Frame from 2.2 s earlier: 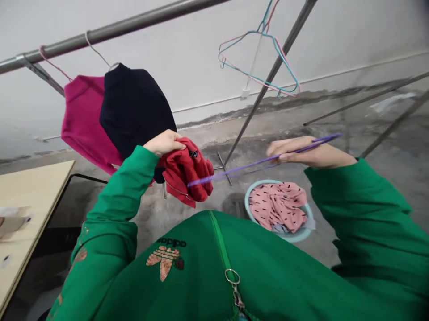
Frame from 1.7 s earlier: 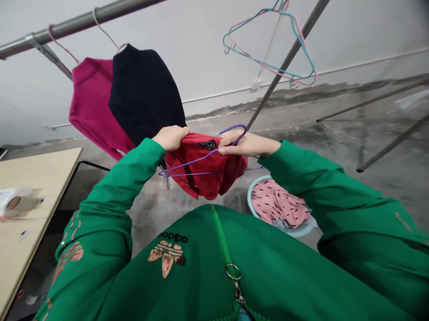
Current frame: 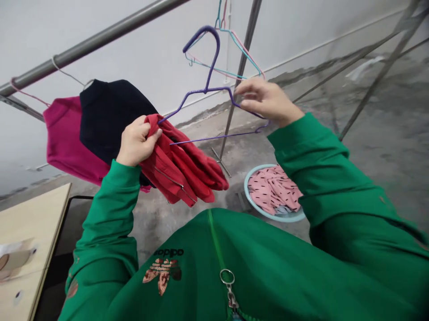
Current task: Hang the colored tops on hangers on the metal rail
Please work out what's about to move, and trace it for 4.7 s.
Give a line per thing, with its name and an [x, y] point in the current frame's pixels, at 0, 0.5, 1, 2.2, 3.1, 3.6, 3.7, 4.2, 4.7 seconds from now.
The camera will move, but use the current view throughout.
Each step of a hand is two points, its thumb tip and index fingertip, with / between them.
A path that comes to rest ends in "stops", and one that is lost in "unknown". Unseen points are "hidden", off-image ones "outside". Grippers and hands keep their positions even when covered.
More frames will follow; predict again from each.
red collared jacket: [182, 165] [162, 163] [173, 177] [184, 165] [196, 172] [200, 174] [201, 177] [203, 175] [194, 158]
purple hanger: [208, 107] [208, 110] [177, 138] [186, 138] [206, 146] [217, 148] [212, 150] [206, 147] [197, 126]
left hand: [159, 130]/[155, 139] [153, 132]/[149, 139] [132, 160]/[130, 166] [154, 154]/[152, 157] [167, 175]/[157, 160] [158, 167]/[159, 156] [167, 168]/[169, 159] [180, 160]/[180, 160] [156, 150]/[159, 153]
right hand: [241, 103]/[240, 97] [187, 167]/[186, 162] [207, 143]/[205, 137] [202, 112]/[203, 129] [206, 119]/[220, 132] [229, 111]/[244, 126] [225, 113]/[238, 128] [208, 107]/[218, 125] [223, 133]/[234, 134]

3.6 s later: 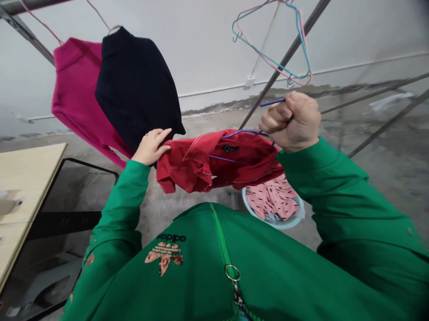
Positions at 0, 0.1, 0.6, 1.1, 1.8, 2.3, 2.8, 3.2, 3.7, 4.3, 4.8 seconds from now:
red collared jacket: [218, 162] [219, 166] [222, 164] [213, 146] [214, 146] [193, 136] [191, 135] [189, 147] [189, 145] [209, 153] [208, 148]
purple hanger: [251, 138] [245, 139] [243, 134] [227, 111] [216, 105] [193, 98] [178, 98] [177, 109] [171, 112] [197, 118] [204, 114]
left hand: [170, 146]/[173, 135] [180, 149]/[183, 140] [197, 144]/[196, 144] [178, 126]/[179, 130] [178, 117]/[179, 120] [157, 111]/[154, 115] [140, 114]/[144, 116] [140, 122]/[142, 124] [139, 128]/[141, 129] [153, 128]/[153, 128] [172, 132]/[168, 133]
right hand: [288, 97]/[290, 121] [283, 98]/[283, 122] [272, 84]/[263, 112] [249, 126]/[259, 130] [256, 113]/[255, 112] [249, 136]/[248, 132] [252, 128]/[250, 128] [245, 133]/[247, 137] [253, 126]/[250, 123] [260, 128]/[250, 128] [262, 136]/[253, 136]

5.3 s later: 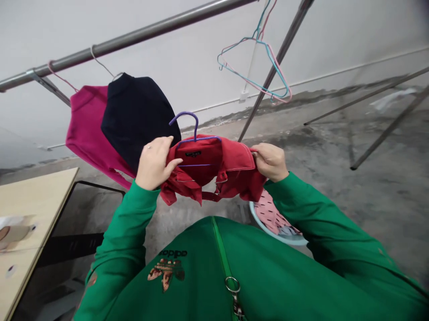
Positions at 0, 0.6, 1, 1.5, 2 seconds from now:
red collared jacket: [209, 169] [204, 167] [199, 164] [194, 168] [213, 180]
purple hanger: [196, 144] [199, 140] [194, 137] [189, 141] [210, 157]
left hand: [179, 157]/[172, 143] [182, 142]/[178, 142] [176, 141]/[174, 144] [169, 143]/[168, 144] [189, 154]/[190, 156]
right hand: [254, 153]/[246, 154] [248, 149]/[242, 151] [228, 137]/[232, 142] [238, 152]/[237, 150] [222, 150]/[218, 156]

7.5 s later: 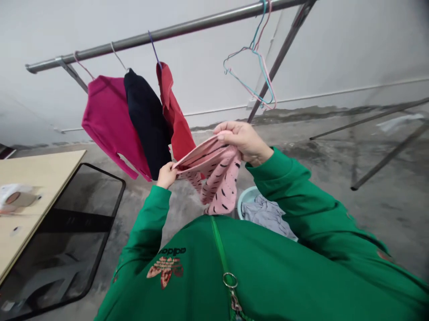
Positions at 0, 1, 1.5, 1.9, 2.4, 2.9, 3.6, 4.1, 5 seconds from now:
pink sweater with black dashes: [213, 171] hidden hidden hidden [200, 183] [197, 187] [189, 179] [203, 191] [202, 178]
teal hanger: [249, 71] [245, 70] [251, 67] [268, 139] [251, 179] [246, 177] [219, 190] [228, 189] [231, 186]
right hand: [215, 140]/[214, 135] [264, 79]/[264, 78] [274, 69]/[272, 75] [274, 135]/[273, 128] [248, 178]/[243, 178] [245, 173]/[244, 176] [211, 182]/[212, 187] [228, 183]/[229, 188] [234, 178]/[228, 180]

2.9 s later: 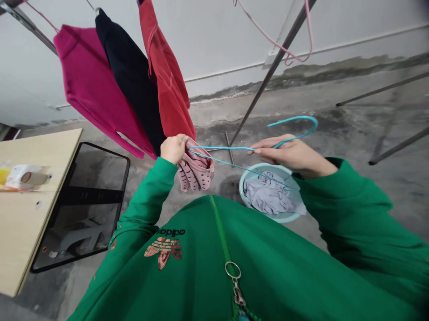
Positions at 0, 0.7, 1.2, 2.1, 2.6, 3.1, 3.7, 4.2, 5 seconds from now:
pink sweater with black dashes: [195, 167] [187, 159] [201, 171] [200, 158] [193, 169] [197, 175] [203, 170] [187, 167] [196, 165]
teal hanger: [249, 158] [219, 170] [228, 170] [232, 166] [242, 165] [231, 165] [219, 150] [191, 139] [184, 140]
left hand: [188, 138]/[188, 141] [210, 155]/[208, 157] [191, 146]/[192, 149] [195, 158]/[178, 125] [162, 148]/[169, 147] [189, 163]/[184, 163] [192, 153]/[188, 155] [165, 146]/[163, 150] [156, 149]/[157, 151]
right hand: [248, 153]/[247, 156] [209, 162]/[211, 168] [228, 164]/[229, 169] [235, 159]/[229, 160] [245, 159]/[242, 161] [236, 161]/[231, 163] [236, 157]/[233, 154] [217, 170]/[214, 168] [240, 149]/[233, 147]

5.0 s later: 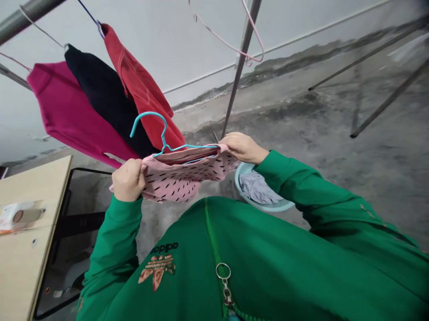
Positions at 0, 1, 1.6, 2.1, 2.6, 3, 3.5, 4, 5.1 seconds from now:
pink sweater with black dashes: [184, 173] [205, 155] [199, 158] [187, 159] [183, 160] [186, 166] [214, 169] [258, 160] [172, 100]
teal hanger: [169, 152] [217, 117] [197, 129] [173, 130] [156, 130] [175, 137] [207, 140] [236, 91] [145, 29]
left hand: [142, 165]/[144, 167] [144, 165]/[143, 165] [156, 149]/[160, 151] [134, 150]/[137, 155] [118, 152]/[121, 159] [133, 153]/[136, 158] [167, 150]/[171, 154] [187, 161]/[188, 159] [186, 186]/[188, 188]
right hand: [223, 150]/[217, 149] [254, 118]/[251, 120] [234, 126]/[240, 137] [233, 149]/[228, 131] [246, 131]/[237, 124] [222, 145]/[218, 145] [249, 160]/[249, 163] [290, 125]/[276, 126] [165, 55]/[169, 66]

